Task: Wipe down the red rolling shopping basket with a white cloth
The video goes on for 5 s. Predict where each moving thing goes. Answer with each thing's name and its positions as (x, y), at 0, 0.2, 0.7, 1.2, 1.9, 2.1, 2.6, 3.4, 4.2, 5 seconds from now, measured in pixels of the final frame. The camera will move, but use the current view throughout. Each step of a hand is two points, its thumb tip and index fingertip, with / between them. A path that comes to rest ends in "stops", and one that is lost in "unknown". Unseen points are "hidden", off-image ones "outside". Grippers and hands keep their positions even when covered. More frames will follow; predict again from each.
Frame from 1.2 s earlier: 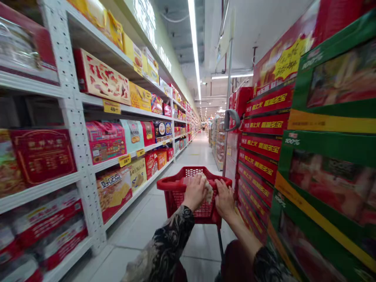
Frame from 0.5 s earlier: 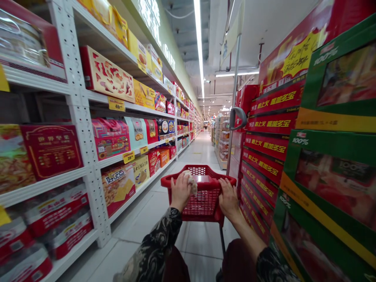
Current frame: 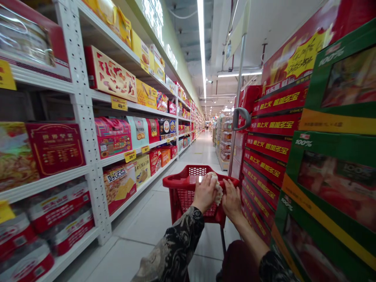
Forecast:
white cloth: (216, 189) (206, 186) (209, 184) (209, 182) (198, 183) (180, 185) (185, 181) (184, 183) (202, 189) (196, 189)
left hand: (214, 189)/(216, 180) (204, 186)/(206, 177) (207, 186)/(210, 178) (207, 187)/(209, 178) (196, 186)/(200, 178) (178, 185)/(181, 177) (182, 181)/(185, 175) (181, 181)/(183, 177) (200, 189)/(202, 182) (193, 186)/(196, 181)
right hand: (227, 194)/(223, 180) (229, 193)/(226, 179) (226, 191)/(221, 180) (216, 190)/(211, 178) (217, 192)/(212, 179) (217, 192)/(212, 180) (210, 194)/(204, 181) (210, 194)/(205, 181) (217, 191)/(212, 181) (216, 193)/(208, 184)

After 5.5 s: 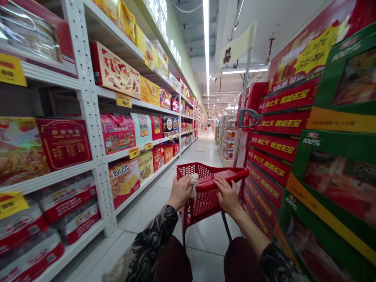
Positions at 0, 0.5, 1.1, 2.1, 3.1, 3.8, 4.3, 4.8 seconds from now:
white cloth: (194, 184) (200, 184) (201, 185) (222, 189) (226, 190) (215, 190) (222, 190) (217, 192)
left hand: (191, 184)/(195, 179) (196, 184)/(200, 178) (198, 182)/(201, 178) (219, 189)/(223, 184) (223, 188)/(226, 183) (210, 191)/(214, 184) (216, 191)/(219, 185) (213, 192)/(216, 186)
right hand: (220, 191)/(213, 181) (224, 189)/(219, 177) (217, 189)/(211, 177) (228, 178)/(225, 175) (237, 186)/(233, 179) (235, 186)/(230, 183) (231, 187)/(227, 184) (236, 190)/(231, 186)

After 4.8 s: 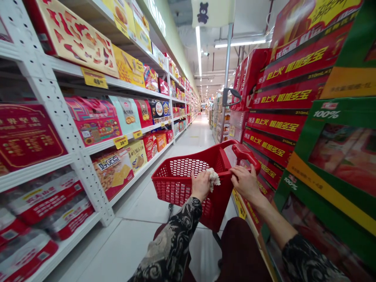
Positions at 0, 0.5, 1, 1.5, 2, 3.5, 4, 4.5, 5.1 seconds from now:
white cloth: (213, 178) (203, 180) (188, 180) (187, 183) (178, 182) (208, 169) (234, 153) (244, 163) (232, 165)
left hand: (209, 179)/(211, 173) (198, 181)/(201, 176) (184, 183)/(187, 177) (182, 185)/(186, 179) (176, 185)/(179, 179) (205, 178)/(204, 165) (197, 183)/(195, 175) (202, 186)/(197, 175) (207, 188)/(199, 175)
right hand: (233, 175)/(228, 171) (230, 176)/(225, 170) (213, 183)/(208, 174) (216, 187)/(211, 178) (210, 186)/(206, 178) (205, 186)/(202, 170) (237, 161)/(230, 153) (248, 165)/(244, 158) (236, 169)/(231, 162)

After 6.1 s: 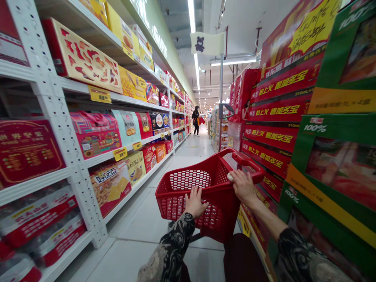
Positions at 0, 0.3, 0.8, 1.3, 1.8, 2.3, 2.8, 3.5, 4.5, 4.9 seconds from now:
white cloth: (230, 176) (225, 181) (225, 180) (237, 174) (231, 176) (223, 182) (222, 134) (235, 160) (240, 174) (232, 177)
left hand: (207, 203)/(201, 188) (207, 204)/(200, 188) (206, 204)/(200, 188) (198, 205)/(193, 189) (197, 207)/(194, 189) (197, 208)/(193, 190) (197, 209)/(193, 191) (195, 211)/(193, 192) (196, 209)/(194, 190) (196, 208)/(194, 190)
right hand: (236, 181)/(230, 172) (231, 185)/(224, 175) (229, 185)/(223, 177) (243, 178)/(236, 171) (238, 180)/(230, 173) (230, 185)/(222, 179) (227, 136)/(229, 120) (241, 165)/(234, 158) (246, 175)/(240, 168) (240, 180)/(231, 172)

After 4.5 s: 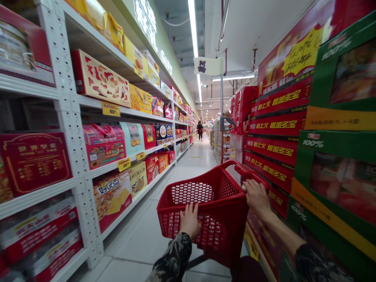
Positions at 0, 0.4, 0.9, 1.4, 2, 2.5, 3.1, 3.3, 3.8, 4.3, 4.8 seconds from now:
red rolling shopping basket: (208, 210) (208, 209) (208, 209) (209, 209) (208, 208) (209, 207) (208, 207) (208, 205) (209, 204) (209, 204) (207, 201)
white cloth: (244, 187) (236, 190) (223, 196) (220, 197) (222, 194) (218, 196) (237, 188) (237, 187) (216, 196) (216, 196) (218, 193)
left hand: (199, 225)/(197, 204) (199, 224)/(197, 204) (199, 225)/(197, 205) (198, 226)/(197, 205) (197, 226)/(195, 205) (197, 225)/(196, 206) (181, 224)/(182, 205) (178, 224)/(176, 205) (180, 226)/(178, 208) (176, 229)/(176, 207) (177, 231)/(177, 210)
right hand: (250, 189)/(244, 181) (244, 195)/(235, 186) (231, 200)/(222, 191) (226, 205)/(217, 197) (227, 205)/(220, 194) (223, 204)/(216, 195) (243, 192)/(236, 185) (243, 190)/(238, 183) (218, 198)/(214, 196) (221, 198)/(214, 194) (222, 195)/(217, 192)

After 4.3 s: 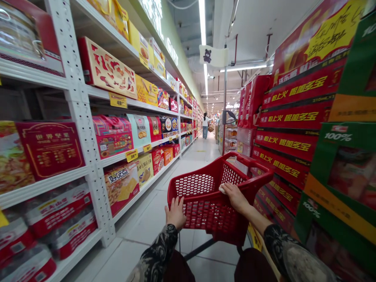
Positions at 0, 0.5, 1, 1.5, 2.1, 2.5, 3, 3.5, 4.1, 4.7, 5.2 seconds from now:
red rolling shopping basket: (215, 196) (213, 193) (214, 191) (212, 191) (208, 193) (205, 190) (202, 187) (202, 187) (203, 186) stops
white cloth: (222, 189) (224, 186) (205, 195) (205, 197) (202, 194) (220, 185) (208, 187) (201, 195) (227, 177) (222, 183) (213, 189)
left hand: (183, 217)/(182, 197) (184, 219)/(183, 200) (189, 220)/(187, 203) (195, 225)/(193, 206) (181, 211)/(186, 213) (178, 203)/(180, 195) (208, 188)/(204, 182) (206, 197)/(206, 194) (211, 215)/(211, 203) (212, 210)/(215, 196) (200, 216)/(201, 199)
right hand: (228, 191)/(220, 186) (228, 187)/(223, 184) (210, 197)/(204, 193) (209, 198)/(205, 194) (205, 199)/(200, 194) (226, 187)/(222, 180) (212, 186)/(211, 183) (206, 207)/(201, 188) (231, 183)/(226, 177) (224, 189)/(218, 183) (217, 197)/(211, 190)

